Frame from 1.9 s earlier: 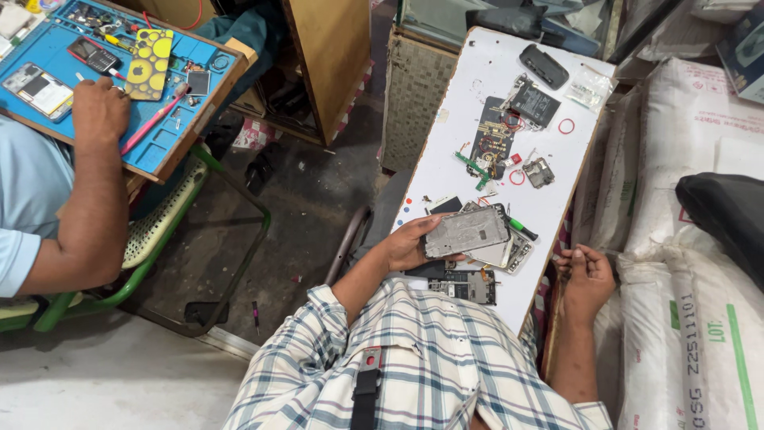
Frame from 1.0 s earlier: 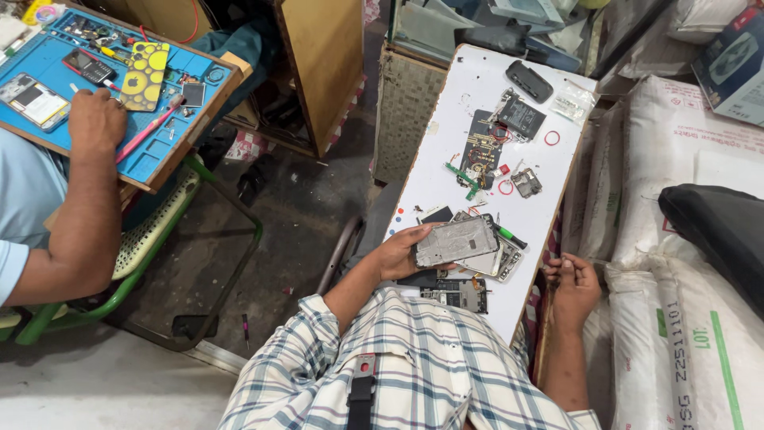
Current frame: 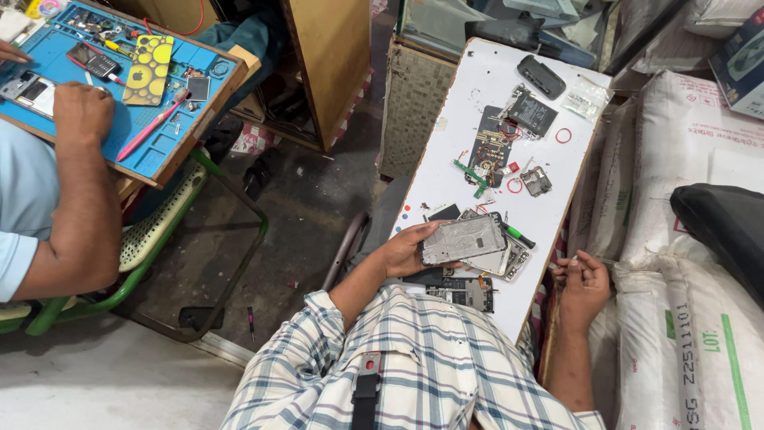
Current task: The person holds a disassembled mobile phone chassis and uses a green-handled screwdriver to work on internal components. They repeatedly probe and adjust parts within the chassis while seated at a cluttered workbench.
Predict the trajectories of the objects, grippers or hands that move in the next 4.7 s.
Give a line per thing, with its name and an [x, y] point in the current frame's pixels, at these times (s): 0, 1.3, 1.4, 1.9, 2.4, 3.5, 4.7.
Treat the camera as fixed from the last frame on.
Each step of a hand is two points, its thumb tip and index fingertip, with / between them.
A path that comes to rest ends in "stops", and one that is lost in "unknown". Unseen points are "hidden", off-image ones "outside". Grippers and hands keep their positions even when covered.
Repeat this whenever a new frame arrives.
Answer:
right hand: [575, 259]/[578, 253] [528, 249]/[536, 235] [499, 241]/[501, 237] [477, 227]/[479, 224] [476, 228]/[478, 226] [481, 225]/[482, 222] [474, 231]/[475, 227]

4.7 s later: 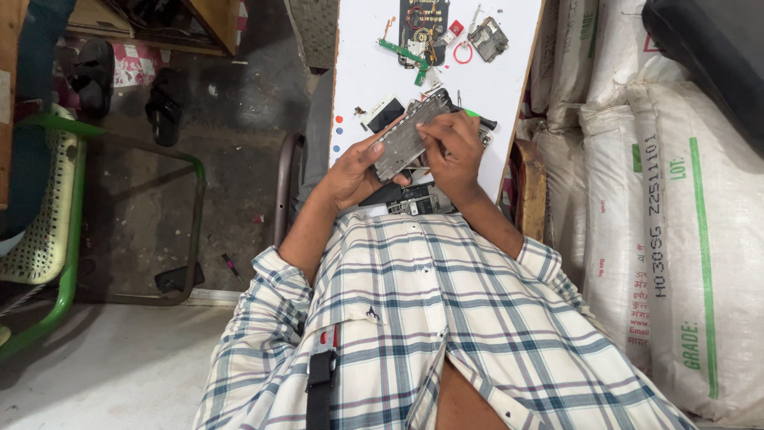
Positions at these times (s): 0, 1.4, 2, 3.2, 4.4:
right hand: [421, 133]/[420, 129] [426, 142]/[423, 136] [424, 143]/[421, 137] [422, 149]/[419, 142] [460, 132]/[461, 129]

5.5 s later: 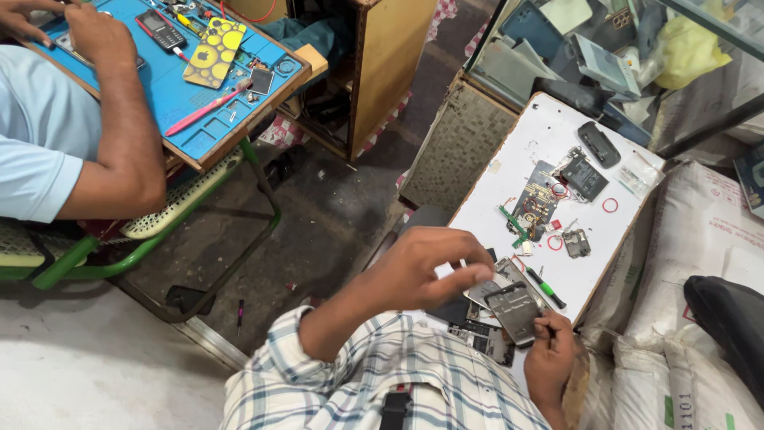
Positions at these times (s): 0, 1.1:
grey metal phone chassis: [517, 313] [577, 325]
left hand: [488, 277]/[484, 272] [370, 180]/[352, 199]
right hand: [538, 328]/[538, 324] [595, 341]/[597, 341]

